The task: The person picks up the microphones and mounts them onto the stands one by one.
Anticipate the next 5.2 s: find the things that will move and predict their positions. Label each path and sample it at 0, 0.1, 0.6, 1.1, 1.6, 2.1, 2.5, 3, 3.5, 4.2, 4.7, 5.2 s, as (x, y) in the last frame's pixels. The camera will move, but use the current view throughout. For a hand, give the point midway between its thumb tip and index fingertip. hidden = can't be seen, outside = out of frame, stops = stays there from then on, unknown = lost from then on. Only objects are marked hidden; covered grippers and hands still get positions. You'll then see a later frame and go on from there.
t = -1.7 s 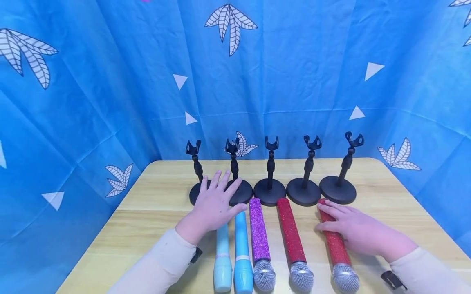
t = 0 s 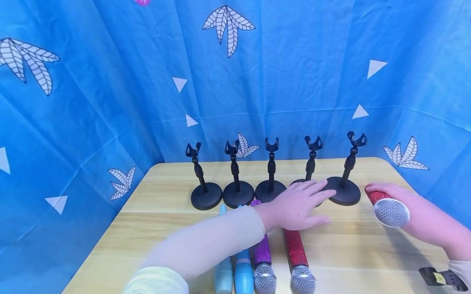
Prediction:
red glitter microphone: (383, 203) (385, 203) (389, 199) (391, 202) (390, 196) (391, 187) (384, 178) (370, 160) (354, 158) (350, 158) (350, 172) (345, 174)
black microphone stand: (348, 168) (348, 168) (348, 168) (349, 167) (354, 175) (353, 187) (346, 198) (336, 207) stops
left hand: (332, 205) (337, 200) (353, 169) (353, 156) (359, 164) (360, 181) (352, 193) (342, 204) stops
right hand: (372, 204) (373, 202) (379, 202) (380, 203) (378, 197) (377, 195) (368, 185) (352, 167) (335, 165) (330, 173) (329, 178) (333, 169)

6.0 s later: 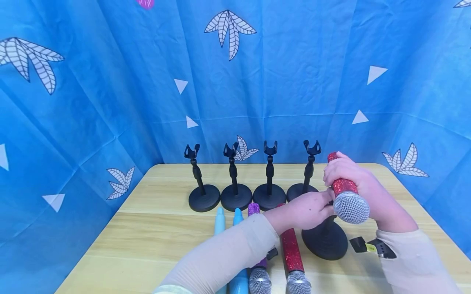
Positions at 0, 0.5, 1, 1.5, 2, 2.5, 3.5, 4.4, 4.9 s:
red glitter microphone: (344, 187) (346, 185) (345, 183) (345, 184) (345, 184) (345, 184) (345, 183) (346, 183) (350, 170)
left hand: (335, 209) (338, 207) (338, 208) (338, 210) (335, 212) (338, 208) (336, 202) (336, 201) (339, 191)
right hand: (325, 195) (324, 194) (344, 183) (330, 238) (329, 244) (330, 244) (328, 225) unknown

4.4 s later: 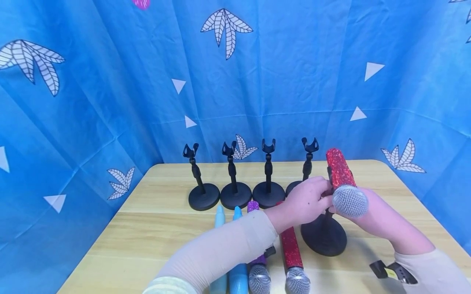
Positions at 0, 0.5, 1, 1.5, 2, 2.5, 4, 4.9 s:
red glitter microphone: (343, 179) (347, 166) (350, 157) (350, 155) (351, 154) (350, 154) (362, 154) (374, 129)
black microphone stand: (330, 211) (332, 207) (332, 202) (330, 200) (330, 199) (333, 200) (341, 198) (352, 172)
left hand: (333, 197) (336, 187) (338, 179) (339, 178) (339, 178) (338, 179) (330, 249) (343, 216)

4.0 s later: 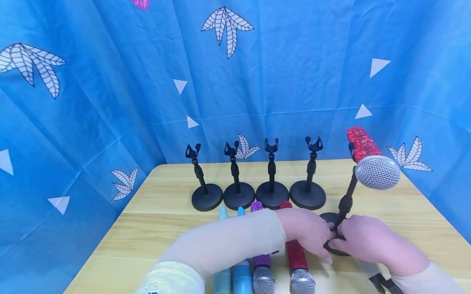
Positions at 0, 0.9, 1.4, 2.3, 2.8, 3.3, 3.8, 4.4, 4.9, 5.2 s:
red glitter microphone: (368, 154) (381, 127) (376, 121) stops
black microphone stand: (347, 199) (357, 172) (356, 166) (349, 165) stops
red glitter microphone: (295, 248) (295, 248) (295, 248) (295, 248) (295, 248) (293, 248) (309, 222) (339, 182) (344, 172) (345, 171)
black microphone stand: (311, 172) (311, 172) (311, 172) (311, 172) (311, 172) (311, 172) (311, 172) (311, 172) (311, 173) (312, 183)
left hand: (335, 250) (348, 216) (346, 210) (313, 209) (279, 207) (270, 202) (285, 190) (308, 171) (314, 162) (316, 178)
right hand: (336, 245) (347, 213) (344, 209) (328, 216) (300, 224) (289, 241) (301, 222) (331, 192) (337, 180) (339, 180)

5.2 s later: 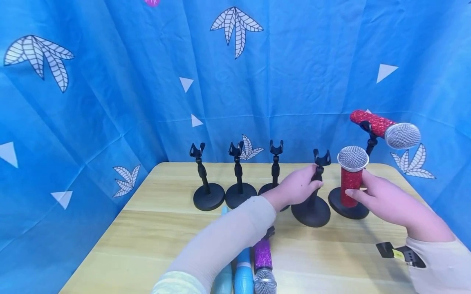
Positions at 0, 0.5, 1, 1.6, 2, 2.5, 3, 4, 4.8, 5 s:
red glitter microphone: (351, 176) (349, 174) (330, 163) (305, 156) (302, 159) (302, 161) (304, 186) stops
black microphone stand: (316, 185) (306, 202) (298, 210) (298, 211) (298, 211) stops
left hand: (320, 181) (309, 202) (301, 212) (300, 210) (301, 208) stops
right hand: (344, 183) (340, 184) (317, 171) (291, 162) (285, 176) (285, 179) (288, 188) (284, 188) (304, 177) (304, 194)

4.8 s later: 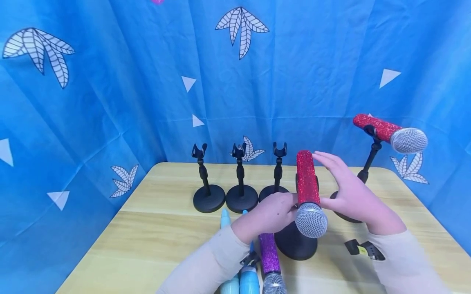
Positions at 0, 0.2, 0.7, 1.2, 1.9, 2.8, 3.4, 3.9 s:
right hand: (309, 180) (308, 196) (305, 243) (305, 242) (306, 245) (304, 238) (306, 243) (306, 243)

